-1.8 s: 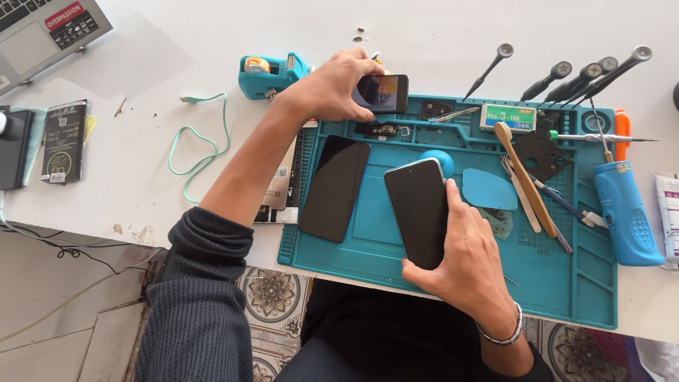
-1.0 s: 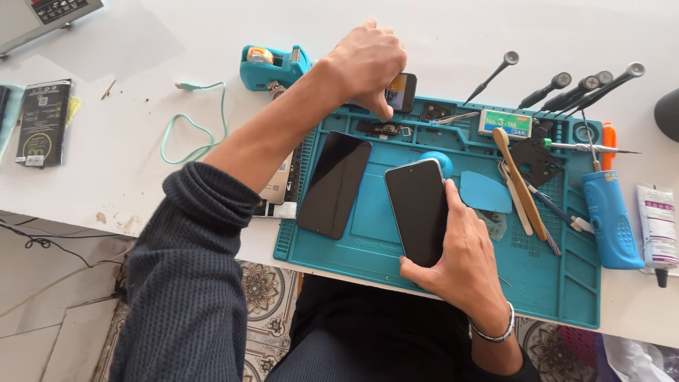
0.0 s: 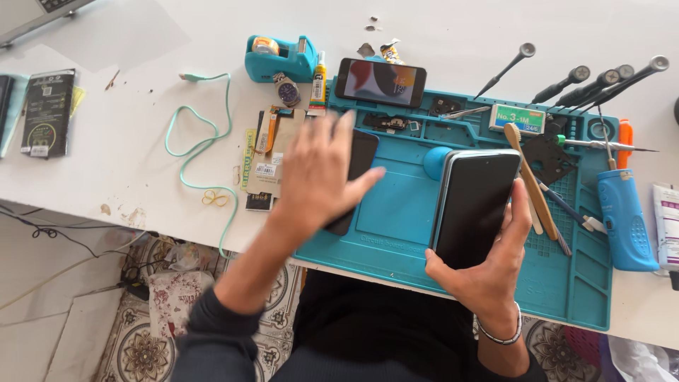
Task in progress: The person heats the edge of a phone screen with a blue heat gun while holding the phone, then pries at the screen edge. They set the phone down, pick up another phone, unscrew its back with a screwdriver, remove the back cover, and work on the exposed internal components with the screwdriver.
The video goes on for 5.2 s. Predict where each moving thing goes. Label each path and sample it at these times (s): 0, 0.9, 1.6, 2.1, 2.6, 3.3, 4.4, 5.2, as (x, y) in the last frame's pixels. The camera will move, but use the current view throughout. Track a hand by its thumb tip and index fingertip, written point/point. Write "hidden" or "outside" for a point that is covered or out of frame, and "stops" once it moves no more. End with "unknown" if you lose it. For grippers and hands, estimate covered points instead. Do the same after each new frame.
black smartphone with removable back: (474, 208) (471, 211) (469, 212) (459, 214) (422, 213) (428, 214) (376, 194) (377, 189)
clear phone case with blue camera rim: (443, 202) (437, 206) (436, 210) (435, 215) (398, 208) (414, 214) (357, 197) (358, 194)
black phone with dark blue edge: (356, 170) (356, 170) (335, 175) (301, 179) stops
left hand: (377, 173)/(344, 114) (394, 111)/(400, 46) (348, 197)/(307, 149) (388, 242)/(383, 190) (397, 223)/(421, 210) (429, 225)/(407, 175) (373, 238)/(359, 160) (383, 212)/(347, 160)
right hand: (430, 248)/(520, 180) (428, 250)/(515, 179) (426, 253)/(510, 181) (430, 257)/(481, 177) (418, 255)/(445, 179) (444, 239)/(445, 196) (389, 260)/(386, 247) (399, 261)/(407, 230)

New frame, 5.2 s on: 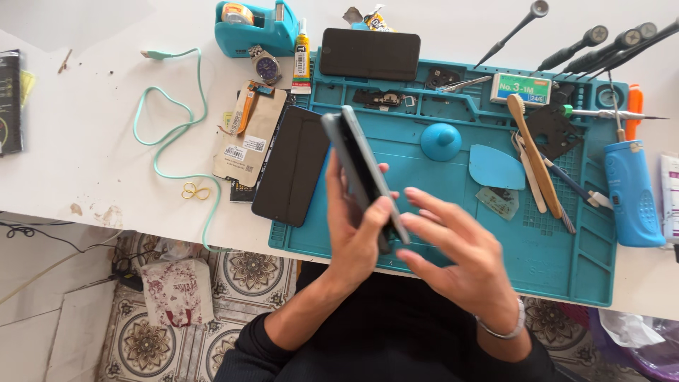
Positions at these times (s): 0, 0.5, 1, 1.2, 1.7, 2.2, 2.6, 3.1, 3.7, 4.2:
black smartphone with removable back: (376, 175) (367, 189) (418, 230) (420, 234) (419, 234) (415, 234) stops
clear phone case with blue camera rim: (355, 180) (350, 192) (399, 222) (404, 228) stops
grey precision screwdriver: (448, 225) (448, 228) (535, 210) (530, 209) (535, 204) (532, 187) (524, 178) (532, 180) (540, 182) (519, 203)
left hand: (383, 199)/(340, 143) (368, 215)/(348, 147) (393, 239)/(430, 189) (400, 245)/(431, 189) (399, 241)/(431, 191) (403, 247)/(422, 186) (406, 251)/(418, 185) (409, 259)/(423, 190) (400, 250)/(425, 194) (405, 248)/(423, 187)
right hand: (403, 251)/(411, 219) (450, 240)/(458, 228) (566, 231)/(579, 216) (568, 226)/(577, 214) (580, 214)/(578, 196) (577, 195)/(577, 180) (565, 184)/(563, 169) (581, 184)/(572, 169) (591, 186)/(582, 171) (549, 226)/(572, 207)

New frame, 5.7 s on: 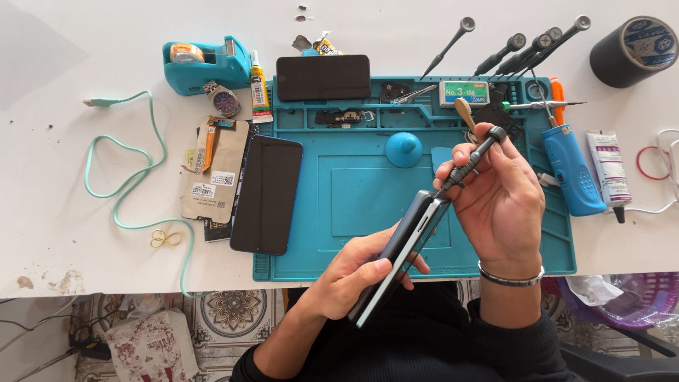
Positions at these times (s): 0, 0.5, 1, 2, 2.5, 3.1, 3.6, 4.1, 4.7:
black smartphone with removable back: (404, 261) (406, 251) (403, 259) (428, 251) (423, 238) (422, 235) (424, 239) (429, 249) (428, 253)
clear phone case with blue camera rim: (392, 253) (384, 245) (376, 243) (414, 235) (406, 221) (402, 217) (406, 217) (412, 217) (401, 208)
grey precision screwdriver: (469, 163) (472, 169) (457, 169) (507, 223) (482, 215) (477, 214) (473, 198) stops
left hand: (387, 260)/(424, 230) (382, 251)/(417, 207) (369, 245)/(419, 207) (413, 260)/(421, 207) (401, 233)/(414, 193) (402, 231)/(407, 176) (408, 242)/(417, 181) (414, 235)/(420, 181) (403, 219)/(410, 169)
right hand: (502, 147)/(479, 130) (492, 157)/(480, 145) (487, 156)/(470, 160) (444, 226)/(461, 185) (431, 201)/(451, 170) (432, 197)/(439, 164) (432, 204)/(448, 171) (443, 195)/(448, 188) (437, 206)/(446, 179)

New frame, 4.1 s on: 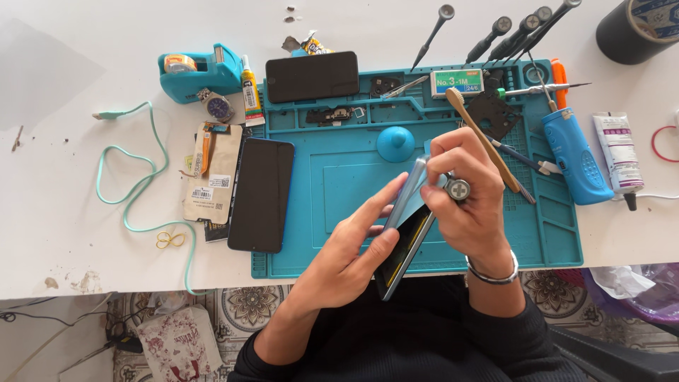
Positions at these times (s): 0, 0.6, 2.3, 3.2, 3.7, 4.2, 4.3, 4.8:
black smartphone with removable back: (412, 244) (411, 248) hidden hidden (389, 228) (395, 224) (397, 224) (376, 205)
clear phone case with blue camera rim: (397, 212) (384, 204) (279, 188) stops
light blue and black phone back cover: (413, 202) (407, 209) (405, 200) (391, 200) (384, 219) (446, 179) (446, 155) (451, 144)
grey precision screwdriver: (456, 188) (456, 192) (436, 185) (410, 176) (398, 209) (483, 187) (491, 171) (505, 132)
left hand: (396, 231)/(401, 176) (383, 215)/(390, 165) unknown
right hand: (425, 189)/(430, 182) (421, 201)/(427, 173) (416, 199)/(418, 156) (369, 235)/(413, 158) (404, 263)/(385, 184) (467, 211)/(461, 153) (473, 182)/(467, 148) (503, 140)/(509, 132)

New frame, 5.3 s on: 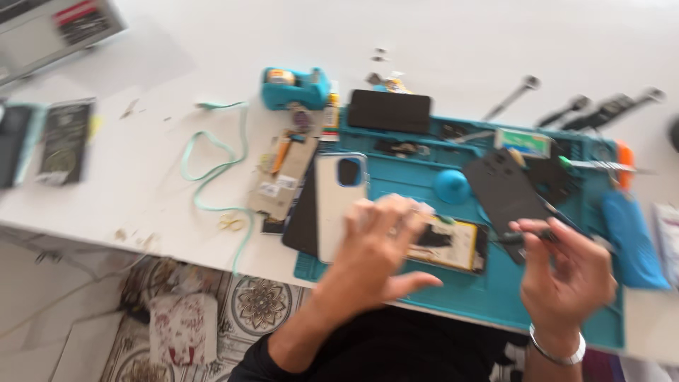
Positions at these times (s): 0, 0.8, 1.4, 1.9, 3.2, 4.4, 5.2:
grey precision screwdriver: (527, 236) (515, 238) (510, 238) (505, 234) (514, 231) stops
left hand: (439, 285)/(423, 211) (486, 282)/(464, 222) (486, 283)/(462, 222) (485, 282)/(463, 224) (484, 283)/(462, 225) (483, 283)/(461, 226) (486, 282)/(466, 223)
right hand: (531, 230)/(551, 226) (529, 238)/(548, 237) (516, 233)/(536, 232) (495, 242)/(514, 224) (504, 238)/(535, 220) (509, 234)/(547, 212) (501, 235)/(538, 221)

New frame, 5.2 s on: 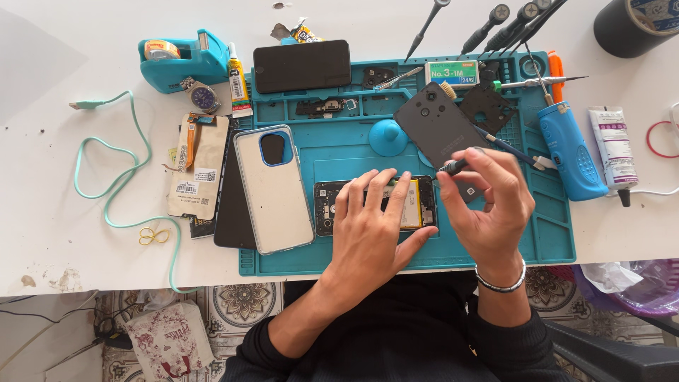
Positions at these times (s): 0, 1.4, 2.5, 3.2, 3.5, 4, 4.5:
grey precision screwdriver: (452, 168) (466, 195) (459, 171) (450, 170) stops
left hand: (435, 228)/(404, 171) (427, 224)/(418, 209) (427, 244)/(429, 236) (434, 243)/(427, 226) stops
right hand: (440, 176)/(471, 152) (502, 189)/(504, 176) (452, 180)/(492, 159) (443, 176)/(476, 161) (444, 172)/(475, 156) (443, 173)/(475, 156) (435, 174)/(466, 163)

